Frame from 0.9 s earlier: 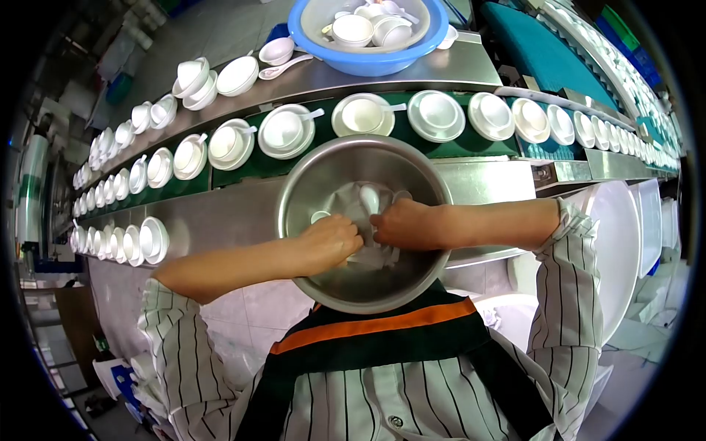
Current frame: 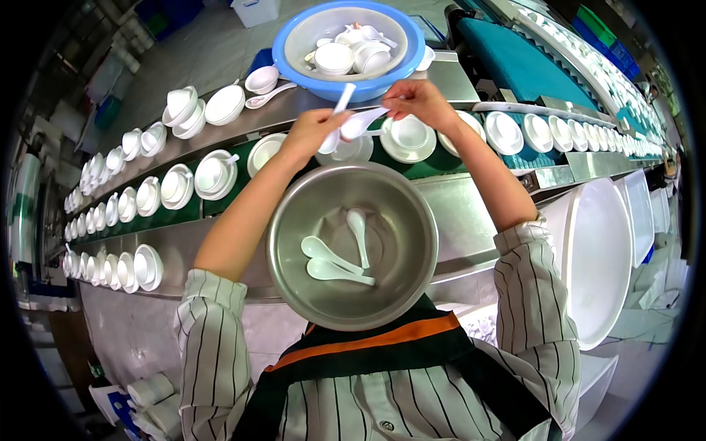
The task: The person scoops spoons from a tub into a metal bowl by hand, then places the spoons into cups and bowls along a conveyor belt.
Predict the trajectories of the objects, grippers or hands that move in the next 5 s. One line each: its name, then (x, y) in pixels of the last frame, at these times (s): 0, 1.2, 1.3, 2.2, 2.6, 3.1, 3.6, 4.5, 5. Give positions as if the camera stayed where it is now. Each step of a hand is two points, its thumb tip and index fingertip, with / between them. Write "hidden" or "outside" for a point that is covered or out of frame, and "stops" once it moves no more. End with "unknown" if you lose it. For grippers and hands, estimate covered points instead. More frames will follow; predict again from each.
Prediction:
stainless steel bowl: (353, 245) (353, 245) (353, 245) (353, 245) (353, 245) (353, 245) (353, 245) (399, 206) (461, 323)
white soup spoon: (336, 119) (353, 135) (353, 135) (353, 135) (353, 135) (353, 135) (353, 135) hidden hidden
white soup spoon: (362, 121) (419, 126) (424, 126) (373, 135) (373, 135) (373, 135) (373, 135) hidden hidden
white soup spoon: (359, 234) (479, 95) (470, 102) (438, 130) (438, 130) (438, 130) (438, 130) hidden hidden
white soup spoon: (328, 254) (328, 254) (328, 254) (444, 176) (381, 108) (385, 119) (406, 114) hidden hidden
white soup spoon: (336, 272) (336, 272) (336, 272) (455, 161) (418, 229) (419, 232) (443, 198) hidden hidden
left hand: (347, 112)/(352, 123) (424, 130)/(416, 110) (437, 132)/(429, 110) (467, 168)/(458, 176) (392, 109)/(388, 110) (380, 121)/(381, 116) (398, 119)/(400, 112) (378, 217)/(379, 213) (471, 334)/(488, 334)
right hand: (386, 103)/(384, 102) (484, 89)/(479, 88) (469, 97)/(464, 98) (485, 155)/(473, 156) (443, 242)/(434, 214) (434, 241)/(423, 220) (451, 203)/(440, 197) (505, 273)/(509, 246) (420, 386)/(407, 391)

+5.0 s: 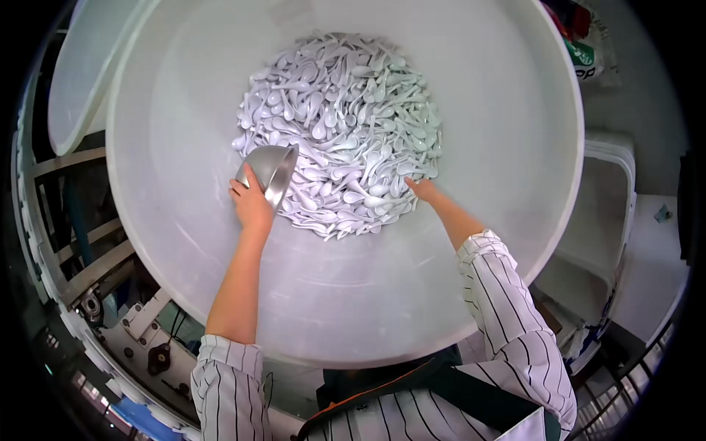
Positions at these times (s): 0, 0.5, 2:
stainless steel bowl: (270, 176) (319, 162) outside
heap of white soup spoons: hidden (347, 197) outside
left hand: (259, 196)/(244, 165) (304, 179)/(308, 149) outside
right hand: (400, 183)/(418, 185) (345, 195)/(343, 198) unknown

